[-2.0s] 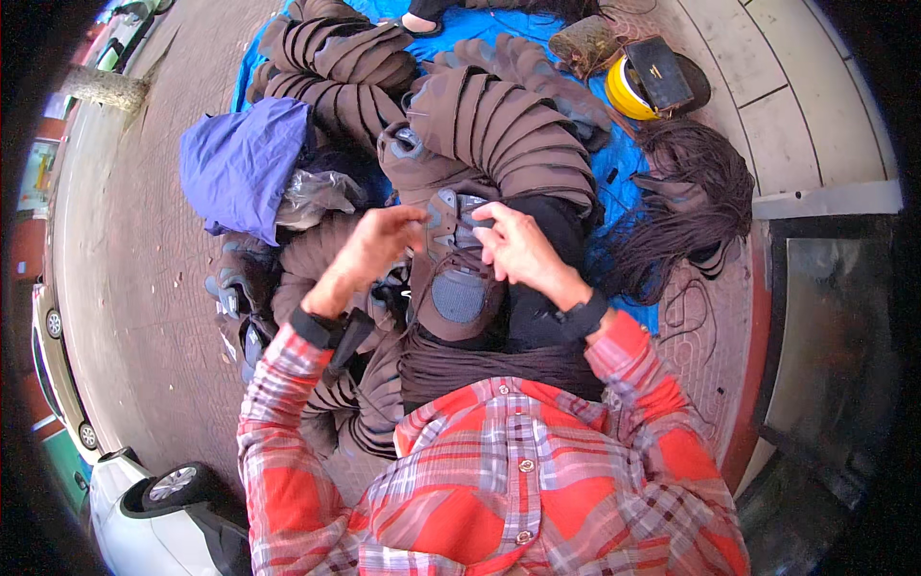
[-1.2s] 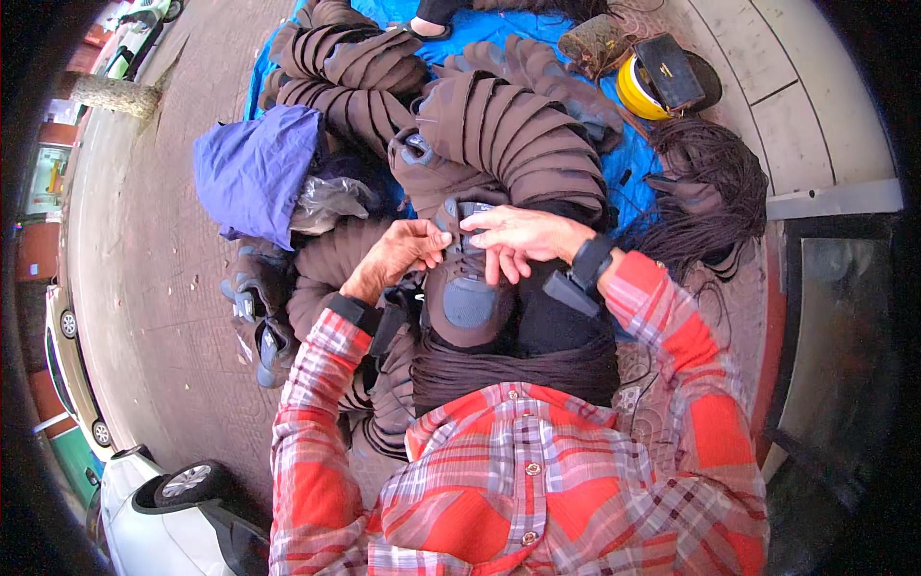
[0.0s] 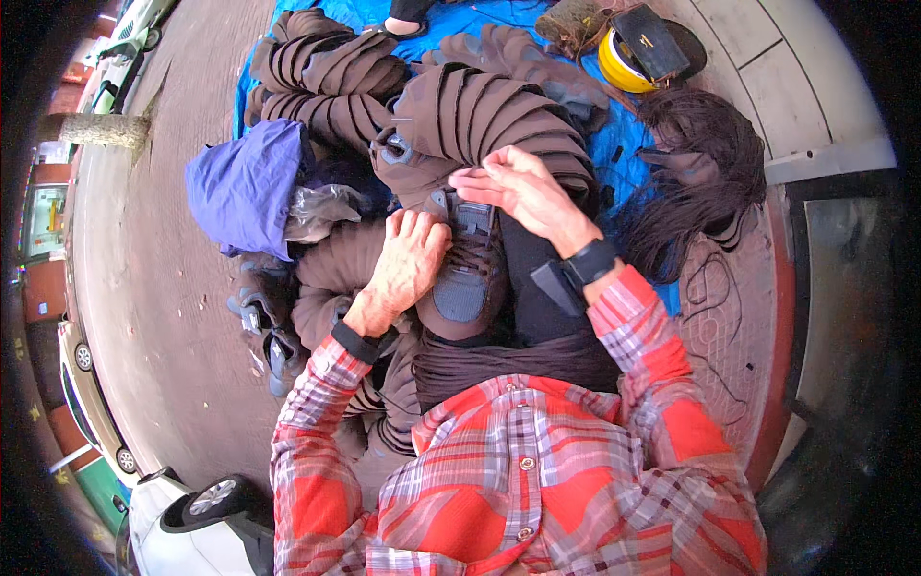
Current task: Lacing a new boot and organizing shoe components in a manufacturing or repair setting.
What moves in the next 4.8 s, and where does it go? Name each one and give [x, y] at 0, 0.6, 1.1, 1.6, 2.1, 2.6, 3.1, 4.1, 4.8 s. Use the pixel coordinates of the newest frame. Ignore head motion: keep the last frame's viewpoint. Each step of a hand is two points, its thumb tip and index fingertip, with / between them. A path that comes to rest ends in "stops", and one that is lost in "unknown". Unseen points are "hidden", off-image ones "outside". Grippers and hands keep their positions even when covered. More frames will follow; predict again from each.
brown and grey shoe upper: [463, 276] [462, 275] [461, 273] [472, 300] [472, 300] [463, 274] [466, 260] [469, 255] [461, 278]
dark brown shoelace: [471, 248] [503, 213] [506, 209] [645, 208] [460, 239] stops
left hand: [447, 246]/[446, 234] [437, 248]/[444, 244] [438, 231]/[457, 214] [593, 224]/[598, 218] [267, 235]/[285, 233] [436, 224]/[434, 215] [444, 226]/[443, 218] [447, 228]/[448, 222] [450, 225]/[449, 198]
right hand: [489, 162]/[484, 165] [657, 173]/[653, 170] [705, 156]/[702, 151] [762, 179]/[752, 152] [507, 201]/[501, 204] [482, 234]/[481, 226] [441, 289]/[438, 273] [448, 301]/[443, 284] [478, 228]/[471, 211]

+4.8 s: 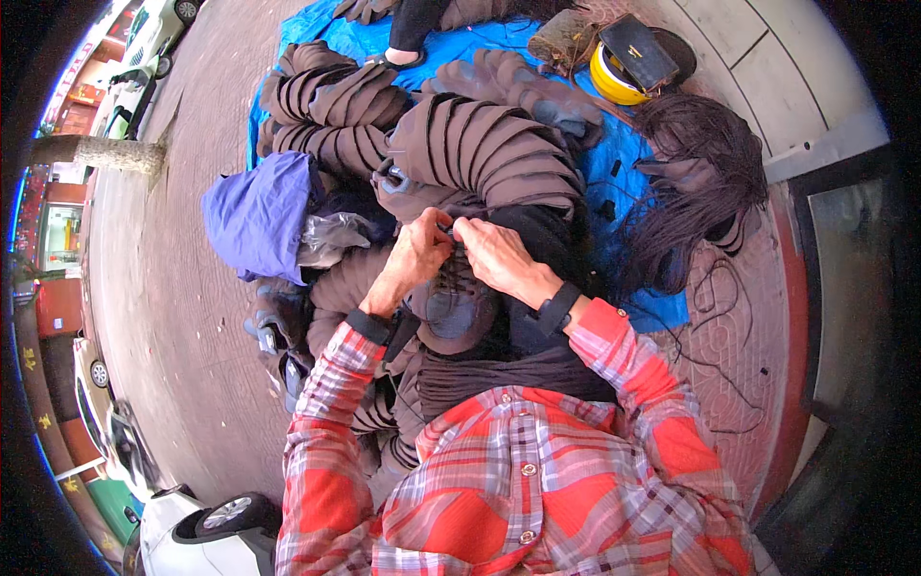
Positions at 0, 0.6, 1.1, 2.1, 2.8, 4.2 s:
dark brown shoelace: [455, 266] [486, 252] [456, 266] [461, 271] [476, 254] [479, 269]
left hand: [447, 247]/[445, 222] [437, 247]/[451, 234] [422, 262]/[441, 240] [448, 255]/[438, 261] [436, 250]/[444, 246] [466, 237]/[470, 244]
right hand: [473, 248]/[464, 233] [635, 254]/[622, 228] [496, 248]/[501, 235] [479, 244]/[492, 244] [572, 245]/[590, 244] [493, 245]/[496, 242]

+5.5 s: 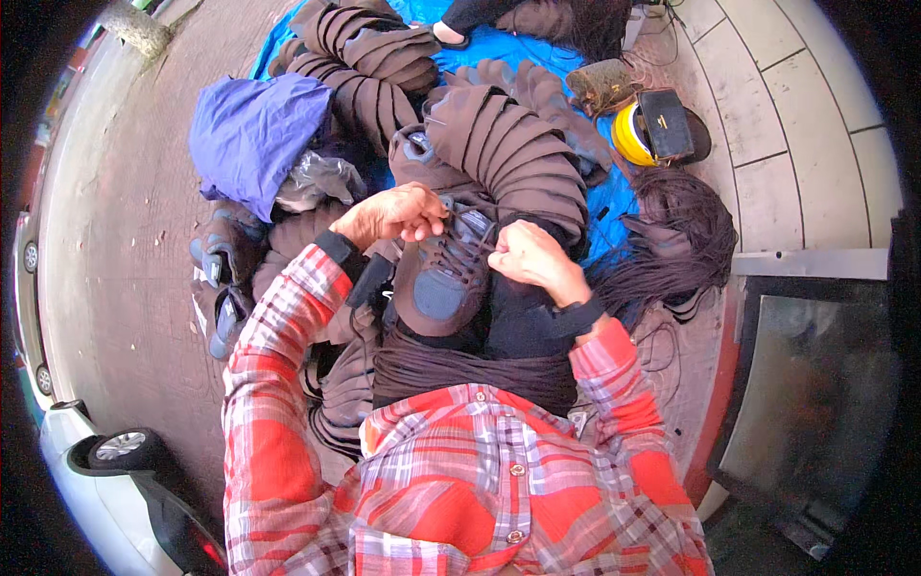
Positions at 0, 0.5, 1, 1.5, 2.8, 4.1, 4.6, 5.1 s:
brown and grey shoe upper: [443, 278] [443, 274] [443, 274] [443, 274] [457, 287] [451, 288] [461, 288] [460, 291]
dark brown shoelace: [459, 251] [458, 249] [455, 240] [511, 168] [500, 221] [481, 217] [484, 213] [490, 218]
left hand: [440, 215]/[439, 219] [379, 153]/[382, 154] [470, 176]/[467, 175] [521, 92]/[522, 120] [513, 225]/[514, 225] [497, 223]/[491, 225] [495, 206]/[490, 215] [498, 207]/[501, 216]
right hand: [496, 258]/[506, 252] [500, 260]/[507, 262] [461, 141]/[458, 163] [548, 85]/[542, 101] [520, 216]/[528, 234] [511, 215]/[509, 210] [512, 210]/[508, 207] [505, 216]/[514, 210]

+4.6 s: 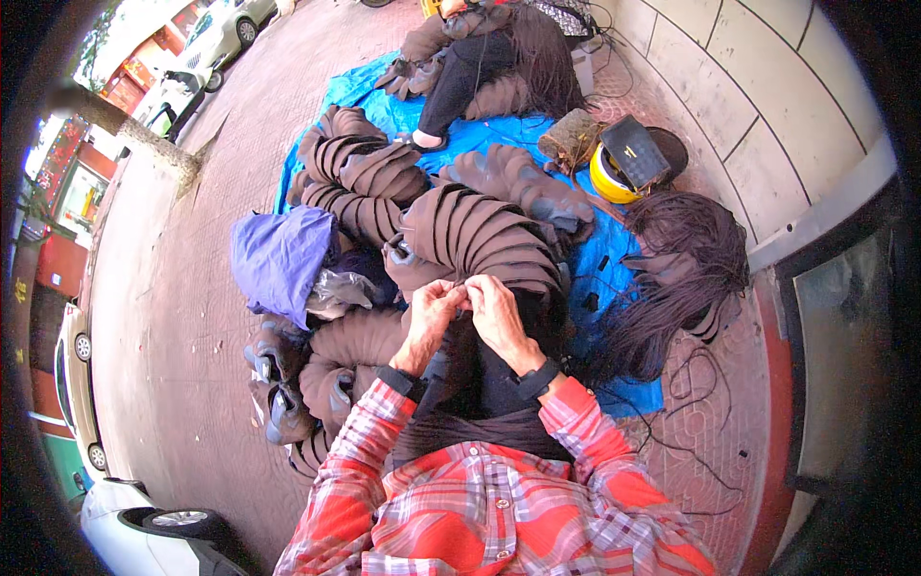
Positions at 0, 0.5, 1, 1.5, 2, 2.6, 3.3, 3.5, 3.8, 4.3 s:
brown and grey shoe upper: [452, 360] [449, 362] [421, 340] [441, 344] [479, 364] [530, 329] hidden hidden hidden hidden
dark brown shoelace: [463, 294] [469, 296] [478, 295] [452, 326] hidden hidden hidden hidden hidden hidden
bundle of nested brown shoe uppers: [472, 242] [472, 242] [472, 242] [472, 242] [477, 253] [464, 262] [482, 271] [478, 278] [489, 284] [501, 302]
left hand: [463, 286]/[461, 294] [464, 286]/[471, 293] [469, 307]/[472, 303] [430, 295]/[450, 284] [453, 302]/[470, 313] [528, 305]/[530, 311] [451, 328]/[453, 339] [381, 259]/[392, 262] [395, 256]/[411, 270] [434, 242]/[465, 253]
right hand: [473, 286]/[472, 284] [472, 292]/[478, 285] [478, 271]/[480, 276] [536, 282]/[540, 240] [538, 314]/[547, 254] [545, 281]/[552, 244] [500, 368]/[500, 362] [460, 349]/[468, 347] [481, 350]/[486, 339] [564, 352]/[574, 328]

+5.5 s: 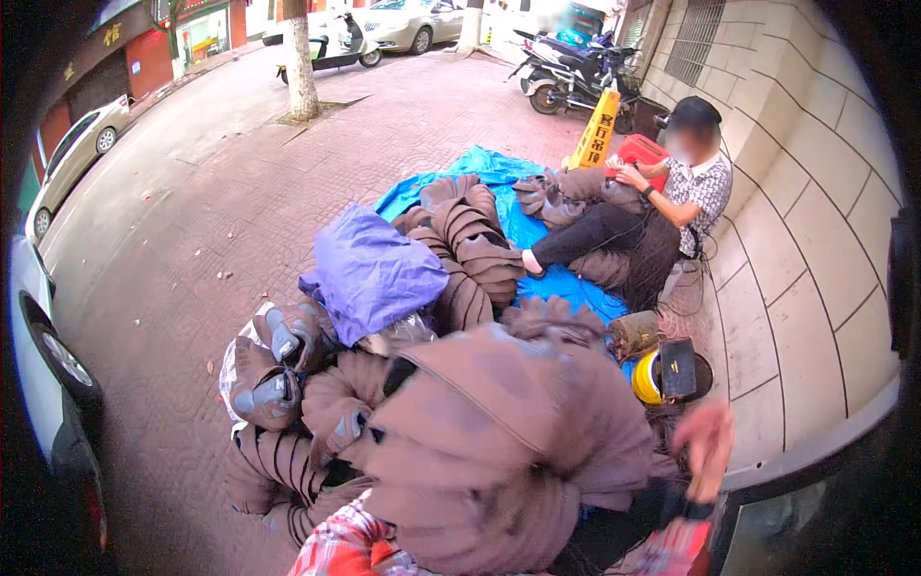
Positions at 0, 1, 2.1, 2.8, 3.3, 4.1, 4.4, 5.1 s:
bundle of nested brown shoe uppers: [497, 439] [456, 255] stops
bundle of nested brown and grey shoe uppers: [278, 367] [278, 367] [270, 368] [336, 297] [604, 341] [522, 409] [512, 403] [557, 423]
left hand: [437, 413]/[439, 393] [437, 309]/[432, 302] [308, 378]/[304, 380] [314, 167]/[329, 178] [594, 181]/[583, 161] [493, 304]/[506, 319] [483, 310]/[481, 303] [562, 368]/[566, 369]
right hand: [624, 458]/[610, 446] [521, 245]/[526, 241] [565, 415]/[564, 403] [660, 337]/[656, 317] [702, 342]/[694, 319] [536, 493]/[532, 490] [507, 487]/[521, 490] [570, 412]/[570, 402]

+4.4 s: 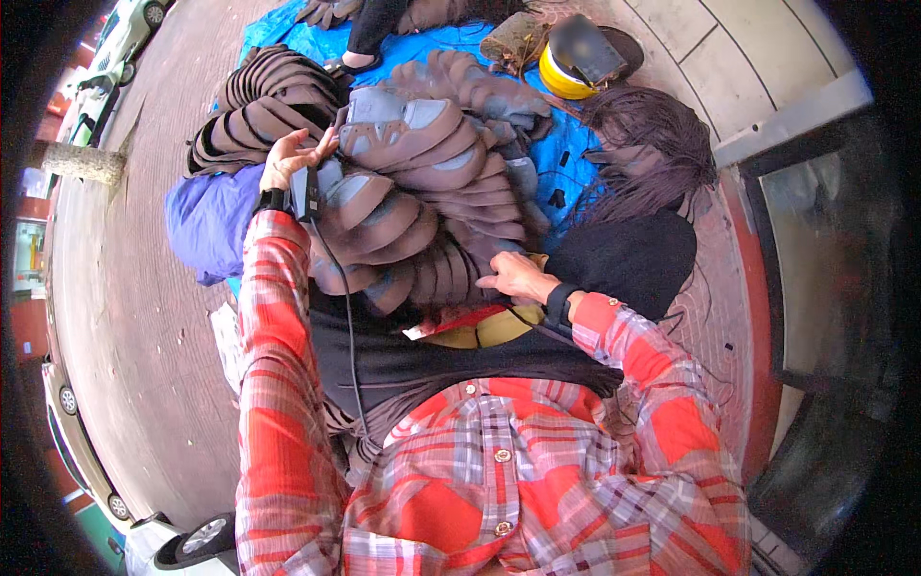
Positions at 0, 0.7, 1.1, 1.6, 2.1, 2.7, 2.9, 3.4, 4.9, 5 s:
bundle of nested brown and grey shoe uppers: [410, 202] [442, 205] [451, 179] [427, 181] [415, 186] [417, 210] [454, 226] [432, 235] [433, 213] [433, 211]
left hand: [308, 144]/[314, 134] [393, 139]/[403, 133] [348, 165]/[356, 179] [382, 201]/[380, 183] [377, 208]/[371, 181] [369, 193]/[373, 181] [405, 208]/[419, 209] [411, 240]/[369, 220] [425, 247]/[396, 196] [428, 247]/[401, 201]
right hand: [478, 290]/[498, 279] [455, 176]/[448, 163] [448, 233]/[442, 192] [451, 181]/[387, 161] [442, 193]/[371, 181] [446, 210]/[403, 196] [483, 139]/[446, 123] [417, 160]/[399, 145] [427, 195]/[406, 185] [434, 202]/[412, 191]

